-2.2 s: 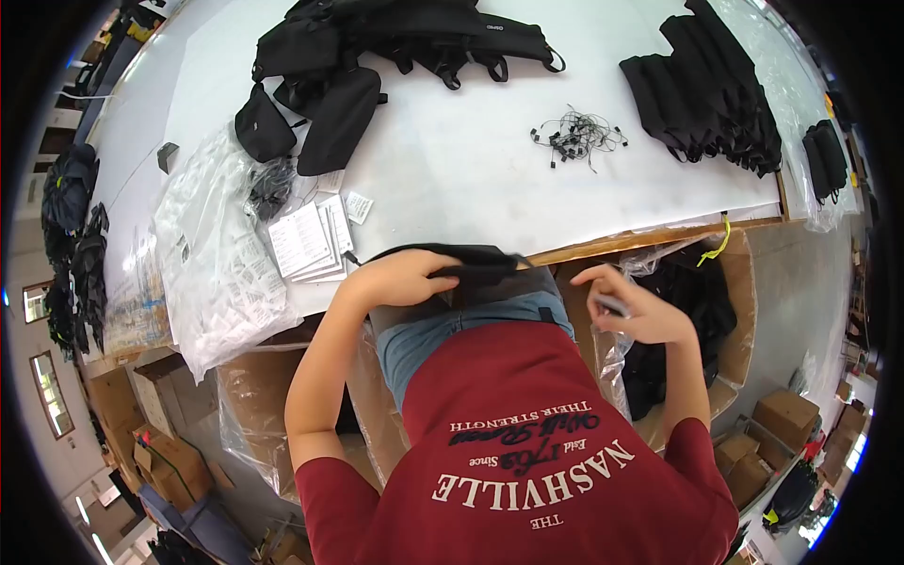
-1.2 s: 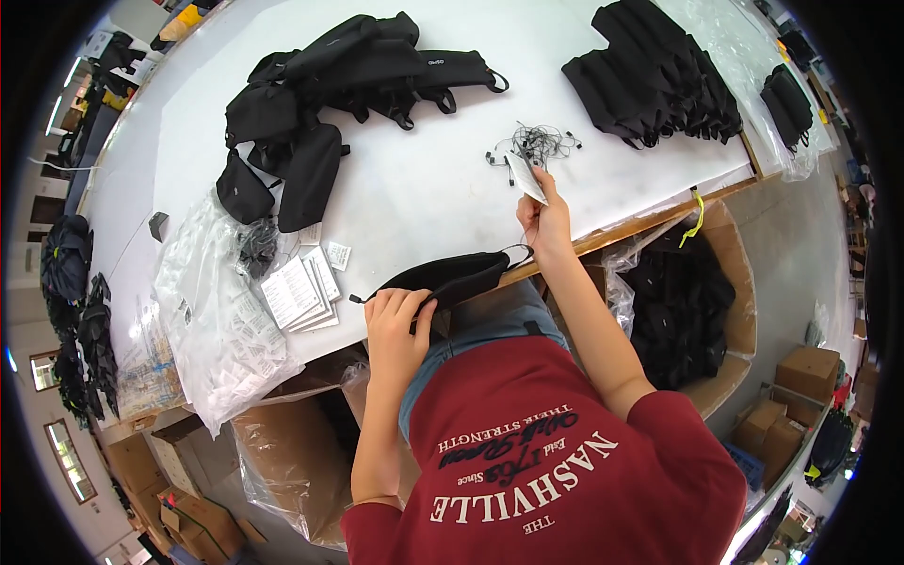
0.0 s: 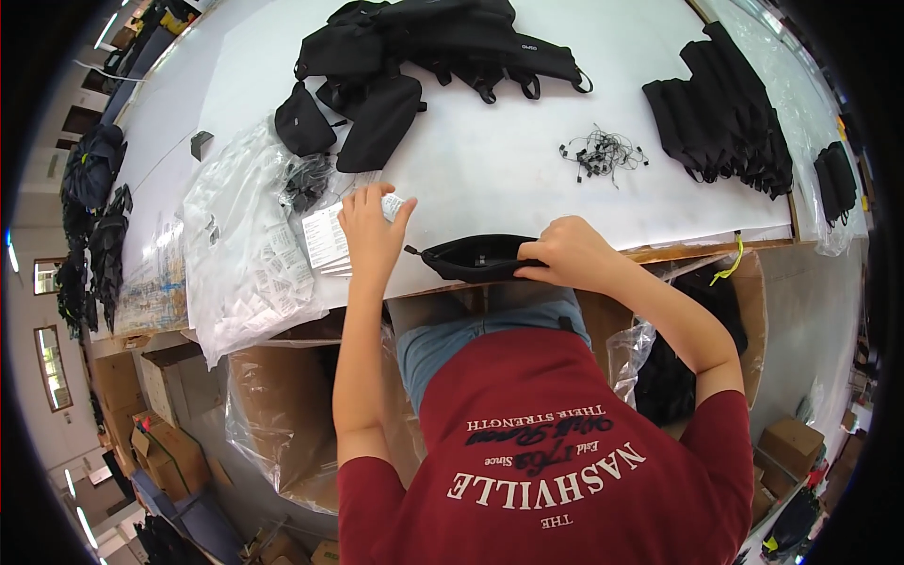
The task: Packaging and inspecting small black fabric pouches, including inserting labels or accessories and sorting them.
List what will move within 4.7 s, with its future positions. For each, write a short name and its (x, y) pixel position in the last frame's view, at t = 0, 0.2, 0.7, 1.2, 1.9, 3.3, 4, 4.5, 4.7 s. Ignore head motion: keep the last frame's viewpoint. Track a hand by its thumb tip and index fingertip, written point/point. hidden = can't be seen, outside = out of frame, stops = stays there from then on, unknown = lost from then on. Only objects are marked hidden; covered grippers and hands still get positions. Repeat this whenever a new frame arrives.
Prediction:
black zippered fabric pouch: (477, 258) (477, 259) (487, 238) (434, 239) (495, 271) (500, 259) (795, 54) (747, 71) (747, 73)
left hand: (409, 199)/(392, 192) (395, 207)/(383, 201) (475, 248)/(470, 232) (443, 249)/(449, 230) (498, 277)/(497, 261) (440, 261)/(413, 210) (313, 247)/(297, 240) (330, 238)/(295, 233) (332, 231)/(296, 229)
right hand: (521, 273)/(534, 260) (522, 270)/(531, 259) (514, 263)/(534, 257) (488, 254)/(492, 243) (521, 200)/(518, 181) (553, 263)/(539, 202) (795, 99)/(814, 98) (772, 109)/(770, 80) (696, 139)/(698, 133)

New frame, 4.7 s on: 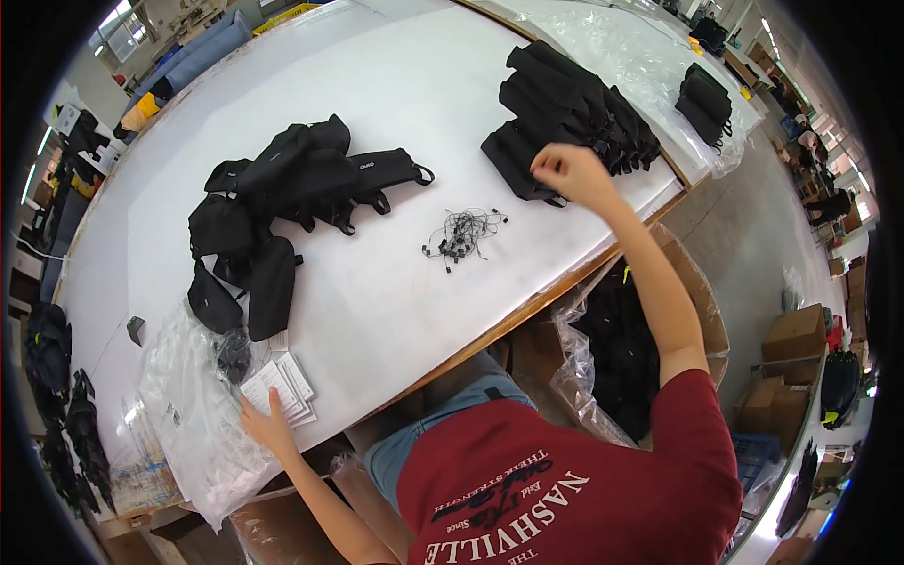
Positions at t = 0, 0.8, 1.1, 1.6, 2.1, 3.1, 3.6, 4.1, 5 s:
black and white hang tag: (267, 391) (266, 402) (281, 418) (317, 411) (384, 398) (403, 401) (389, 416) (399, 427) (424, 364)
black tag string with clasp: hidden (489, 193) (481, 219) (506, 282) (503, 261) (412, 377) (400, 391) (407, 403) (451, 375)
left hand: (271, 390)/(241, 396) (255, 412)/(239, 407) (287, 411)/(281, 398) (336, 404)/(325, 391) (403, 395)/(391, 381) (406, 403)/(400, 390) (403, 408)/(389, 402) (406, 420)/(391, 411) (279, 233)/(261, 231)
right hand: (539, 173)/(539, 167) (504, 177)/(516, 177) (496, 204)/(509, 200) (536, 263)/(533, 255) (471, 313)/(471, 306) (422, 385)/(423, 376) (411, 395)/(408, 387) (414, 405)/(411, 392) (437, 364)/(446, 365)

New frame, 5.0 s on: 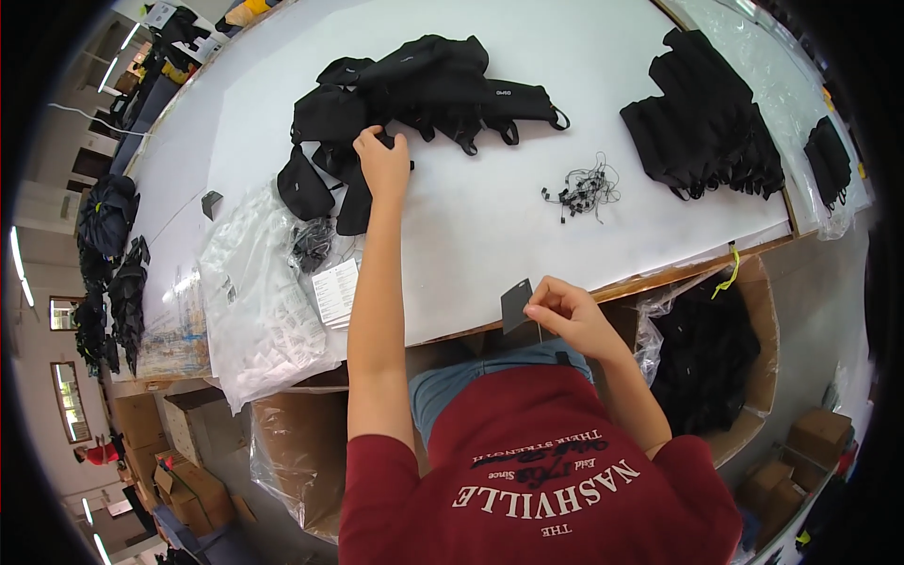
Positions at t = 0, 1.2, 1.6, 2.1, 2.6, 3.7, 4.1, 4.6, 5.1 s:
black zippered fabric pouch: (362, 195) (440, 282) (441, 279) (441, 279) (441, 279) (454, 283) (492, 280) (476, 296) (475, 311)
black and white hang tag: (517, 305) (507, 307) (484, 325) (489, 315) (498, 319) (508, 333) (563, 338) (557, 334) (551, 331)
black tag string with clasp: (538, 325) (471, 335) (477, 328) (484, 334) (486, 354) (490, 349) hidden hidden hidden
left hand: (397, 135)/(378, 129) (463, 348)/(458, 341) (433, 342)/(435, 340) (479, 341)/(474, 338) (484, 353)/(472, 347) (479, 354)/(489, 355) (463, 322)/(464, 299) (476, 329)/(481, 316) (482, 338)/(484, 324)
right hand: (529, 310)/(537, 314) (480, 343)/(481, 341) (504, 321)/(503, 313) (492, 328)/(497, 330) (494, 350)/(499, 352) (478, 286)/(483, 302) (511, 299)/(524, 295) (508, 309)/(521, 303) (500, 318)/(514, 310)

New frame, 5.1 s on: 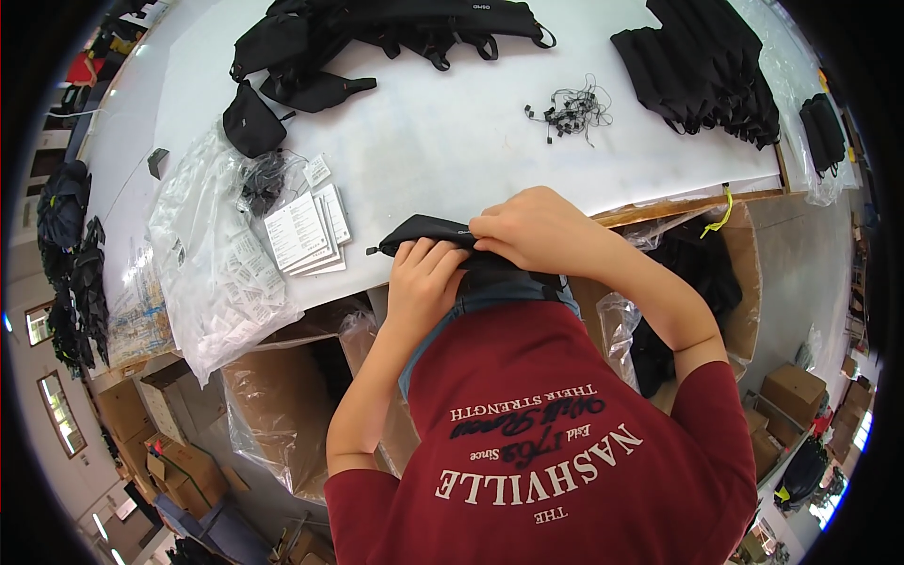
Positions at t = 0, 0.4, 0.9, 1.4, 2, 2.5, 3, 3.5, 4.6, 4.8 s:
black zippered fabric pouch: (452, 240) (445, 242) (448, 226) (434, 215) (456, 218) (453, 209) (445, 201) (439, 203) (374, 202) (381, 199)
black and white hang tag: (542, 261) (537, 258) (543, 247) (620, 210) (578, 130) (443, 192) hidden hidden hidden hidden
left hand: (460, 271)/(463, 255) (464, 287)/(462, 268) (469, 259)/(469, 248) (446, 236)/(432, 227) (463, 251)/(454, 238) (462, 246)/(456, 230) (446, 224)/(450, 203) (324, 168)/(308, 156) (393, 221)/(384, 200) (400, 217)/(385, 194)
right hand: (483, 247)/(499, 238) (453, 207)/(469, 201) (539, 255)/(539, 212) (610, 221)/(610, 208) (592, 123)/(577, 132) (479, 200)/(484, 192) (491, 214)/(497, 197) (493, 209)/(498, 195) (456, 216)/(448, 209) (487, 187)/(461, 194)

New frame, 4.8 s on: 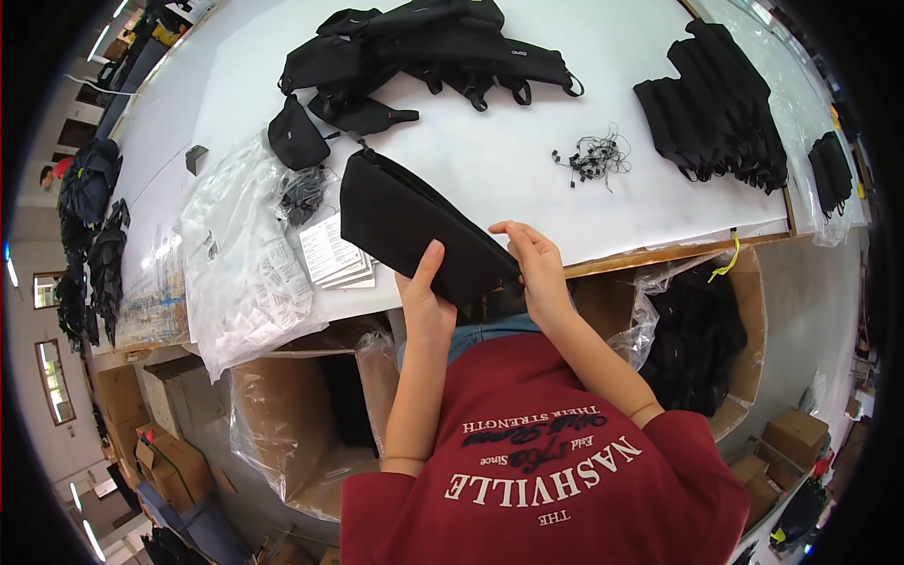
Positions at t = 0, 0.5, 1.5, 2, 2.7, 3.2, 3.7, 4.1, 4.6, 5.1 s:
black zippered fabric pouch: (417, 226) (498, 268) (451, 249) (483, 279) (802, 69) (748, 80) (745, 67) (745, 67) (745, 67) hidden
black and white hang tag: (328, 249) (328, 249) (328, 249) (328, 249) (328, 249) (328, 242) (318, 246) (331, 288) (388, 292) (464, 298)
black tag string with clasp: hidden hidden hidden hidden hidden hidden (607, 179) (632, 128) (567, 162) (491, 281)
left hand: (435, 244)/(422, 222) (500, 287)/(499, 264) (423, 256)/(441, 238) (418, 300)/(416, 272) (311, 261)/(279, 256) (325, 250)/(289, 247) (299, 253)/(278, 249) (322, 281)/(314, 266) (410, 304)/(396, 269) (481, 291)/(475, 276)
right hand: (514, 225)/(490, 229) (527, 202)/(528, 179) (495, 296)/(473, 265) (537, 291)/(528, 256) (803, 103)/(819, 100) (772, 127)/(768, 101) (603, 195)/(611, 190) (641, 116)/(645, 122) (591, 147)/(580, 129) (498, 292)/(484, 240)

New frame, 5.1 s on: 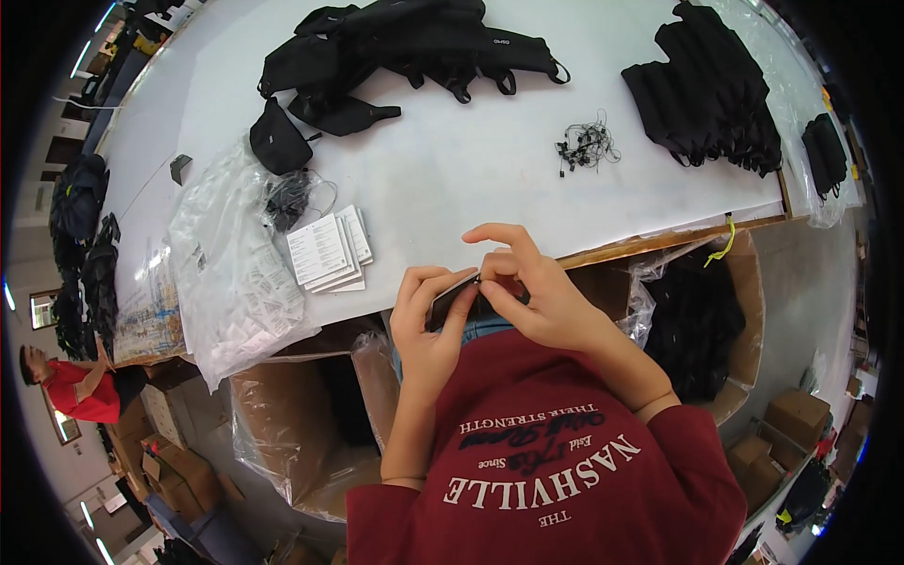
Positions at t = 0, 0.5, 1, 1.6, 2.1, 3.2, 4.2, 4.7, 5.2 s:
black and white hang tag: (452, 299) (456, 306) (479, 323) (478, 250) (481, 251) (479, 298) (493, 255) (485, 245) hidden
black tag string with clasp: (480, 278) (478, 278) (469, 286) (486, 221) (489, 217) (471, 266) (485, 260) (492, 265) (502, 250)
black zippered fabric pouch: hidden hidden hidden (337, 86) (412, 130) (457, 197) stops
black zippered fabric pouch: (343, 114) (343, 114) (343, 114) (343, 114) (445, 183) (492, 206) (492, 206) (492, 206) hidden
left hand: (470, 288)/(463, 273) (467, 299)/(461, 289) (452, 279)/(454, 283) (342, 103)/(313, 83) (401, 169)/(386, 143) (462, 269)/(470, 253) (441, 261)/(446, 261) (489, 272)/(486, 268) (491, 259)/(489, 257)
right hand: (488, 289)/(471, 236) (486, 286)/(479, 264) (477, 288)/(478, 289) (493, 216)/(493, 228) (499, 220)/(497, 229) (483, 273)/(478, 262) (512, 259)/(522, 248) (500, 260)/(504, 256) (509, 247)/(515, 246)

